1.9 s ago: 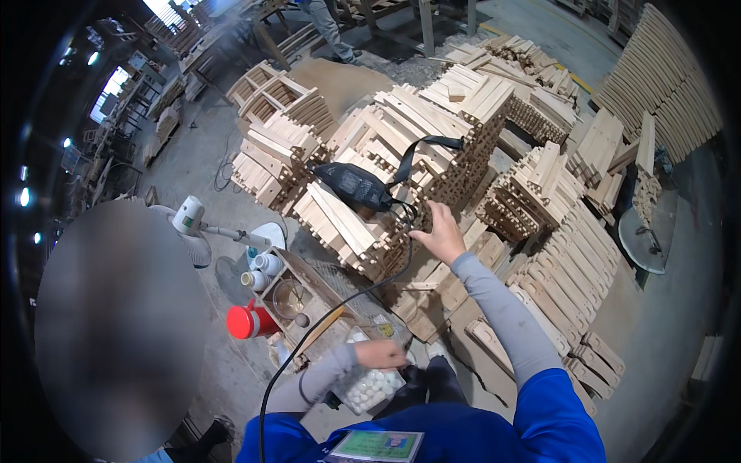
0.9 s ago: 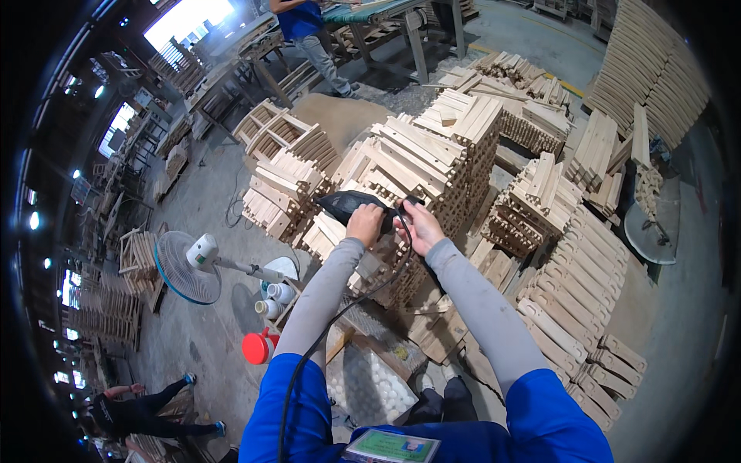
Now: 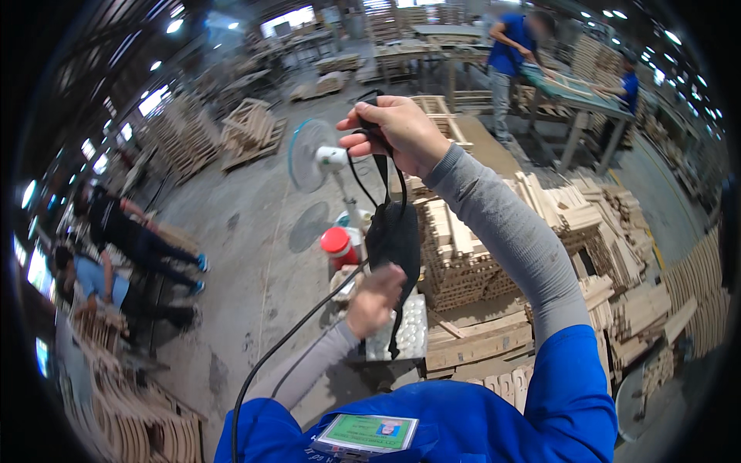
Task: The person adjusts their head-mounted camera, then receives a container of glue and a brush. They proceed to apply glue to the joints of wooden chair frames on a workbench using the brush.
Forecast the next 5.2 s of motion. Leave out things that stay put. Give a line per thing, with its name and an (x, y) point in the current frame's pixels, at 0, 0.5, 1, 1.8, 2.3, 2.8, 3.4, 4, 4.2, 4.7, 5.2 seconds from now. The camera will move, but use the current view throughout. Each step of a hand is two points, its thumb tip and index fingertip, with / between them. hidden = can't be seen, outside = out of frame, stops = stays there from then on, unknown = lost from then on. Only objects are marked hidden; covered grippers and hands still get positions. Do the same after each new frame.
black waist bag: (394, 241) (231, 403) outside outside hidden hidden hidden hidden hidden hidden hidden
left hand: (396, 292)/(400, 278) (146, 444)/(131, 432) unknown
right hand: (359, 102)/(350, 117) (123, 330)/(141, 322) (147, 433)/(143, 426) (275, 381)/(289, 376) outside/(469, 458) (456, 457)/(456, 453) (457, 460)/(458, 456) (461, 454)/(461, 452) (463, 453)/(463, 452) (464, 448)/(462, 447) (466, 455)/(464, 453)

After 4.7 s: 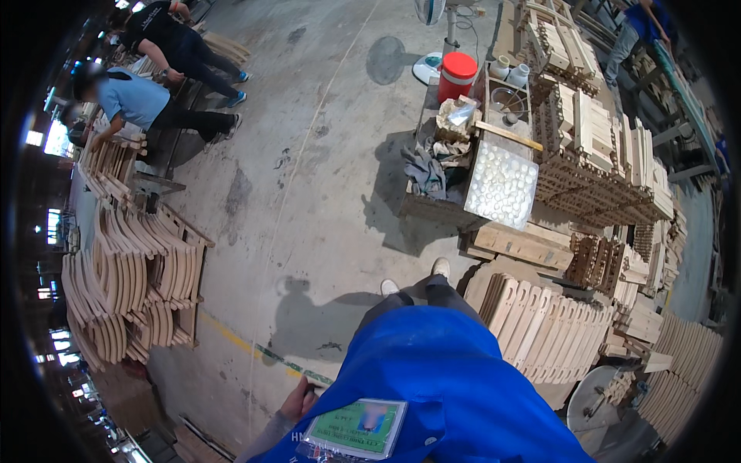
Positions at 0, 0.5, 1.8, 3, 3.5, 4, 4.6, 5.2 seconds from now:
grey work glove: (426, 176) (426, 176) (426, 176) (426, 176) (426, 176) (426, 176) (434, 184) (391, 147)
grey work glove with green cuff: (418, 164) (418, 164) (418, 164) (418, 164) (418, 164) (418, 164) (426, 167) (376, 167)
left hand: (303, 377)/(306, 400) (362, 284)/(367, 310) (517, 353)/(503, 338) (329, 342)/(329, 338) (311, 340)/(315, 327) (401, 232)/(403, 225) (424, 172)/(425, 167) (389, 163)/(383, 155)
right hand: (503, 349)/(500, 347) (509, 359)/(506, 355) (496, 355)/(512, 345) (481, 382)/(484, 372) (448, 322)/(459, 311) (435, 196)/(433, 210) (445, 194)/(443, 196) (392, 147)/(392, 147)

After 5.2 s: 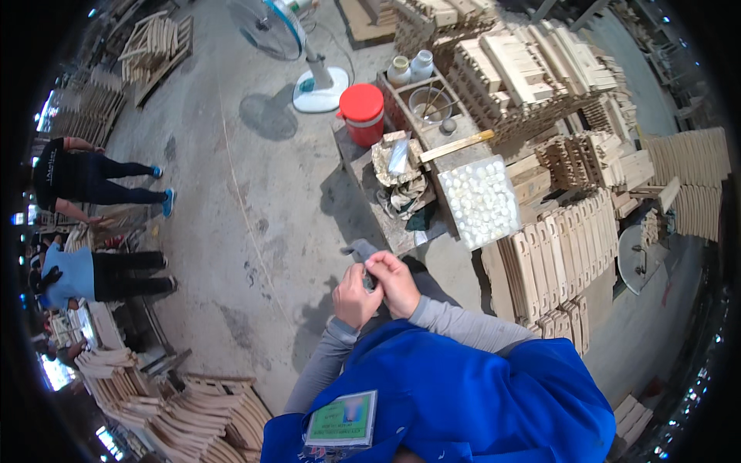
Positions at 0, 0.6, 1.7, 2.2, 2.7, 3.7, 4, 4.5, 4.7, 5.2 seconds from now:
grey work glove: (365, 253) (341, 248) (293, 306) (221, 339) hidden hidden hidden hidden hidden hidden
grey work glove with green cuff: (368, 285) (334, 314) (294, 343) (224, 354) (226, 398) (115, 296) (115, 303) (134, 316) (135, 319) (145, 314)
left hand: (378, 276)/(367, 272) (339, 280)/(337, 274) (322, 285)/(316, 275) (254, 328)/(250, 320) (212, 395)/(196, 387) (115, 306)/(115, 303) (115, 314)/(110, 310) (128, 316)/(124, 315) (131, 324)/(127, 324) (153, 320)/(153, 318)
right hand: (370, 260)/(370, 261) (343, 239)/(337, 242) (286, 297)/(290, 300) (191, 338)/(195, 352) (161, 324)/(164, 341) (103, 278)/(109, 283) (100, 286)/(104, 282) (128, 310)/(129, 306) (131, 313)/(133, 310) (137, 315)/(139, 310)

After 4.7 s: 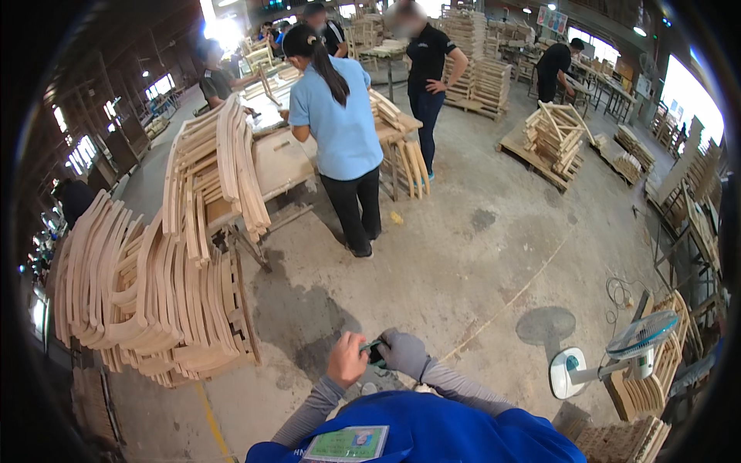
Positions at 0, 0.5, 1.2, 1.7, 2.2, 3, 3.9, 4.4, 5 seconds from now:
grey work glove with green cuff: (375, 353) (380, 356) (389, 362) (395, 348) (389, 332) (393, 345) (398, 331) hidden hidden
left hand: (366, 347)/(364, 340) (373, 369)/(374, 366) (386, 384)/(385, 378) (380, 346)/(387, 346) (380, 331)/(388, 326) (395, 332)/(400, 334) (393, 305)/(403, 309) (363, 252)/(395, 248) (317, 249)/(335, 244)
right hand: (381, 345)/(384, 343) (380, 354)/(387, 351) (389, 363)/(393, 359) (379, 355)/(383, 348) (383, 353)/(386, 346) (398, 337)/(407, 336) (389, 351)/(393, 347) (431, 321)/(434, 303) (399, 342)/(391, 335)

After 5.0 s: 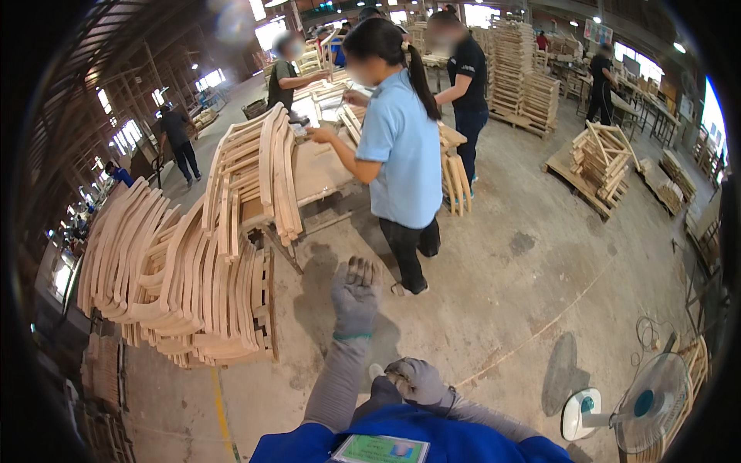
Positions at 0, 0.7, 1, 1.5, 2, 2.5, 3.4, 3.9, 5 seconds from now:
left hand: (332, 271)/(353, 266) (276, 280)/(291, 294) (251, 243)/(264, 253) (296, 190)/(321, 189) (350, 247)/(340, 255) (357, 267)/(339, 271) (346, 258)/(343, 261) (341, 269)/(339, 273) (344, 268)/(343, 273)

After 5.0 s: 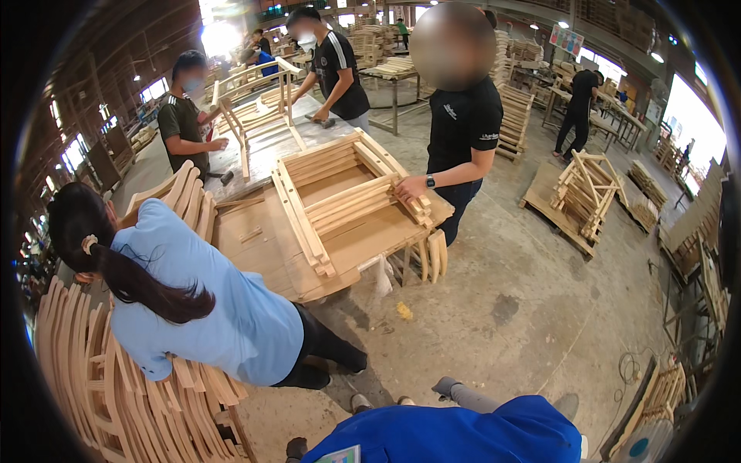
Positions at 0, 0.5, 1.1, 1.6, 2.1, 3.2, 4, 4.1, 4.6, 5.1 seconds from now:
left hand: (309, 436)/(308, 436) (324, 444)/(322, 443) (324, 459)/(311, 460) outside outside (174, 444)/(170, 441) (126, 377)/(114, 366) (128, 374)/(116, 362) (136, 369)/(130, 359) (136, 371)/(131, 360)
right hand: (431, 391)/(437, 394) (442, 390)/(449, 391) (431, 385)/(440, 386) (404, 409)/(410, 404) (388, 423)/(395, 420) (217, 407)/(218, 374) (211, 415)/(221, 391) (208, 413)/(216, 391) (198, 400)/(214, 386) (198, 400)/(203, 386)

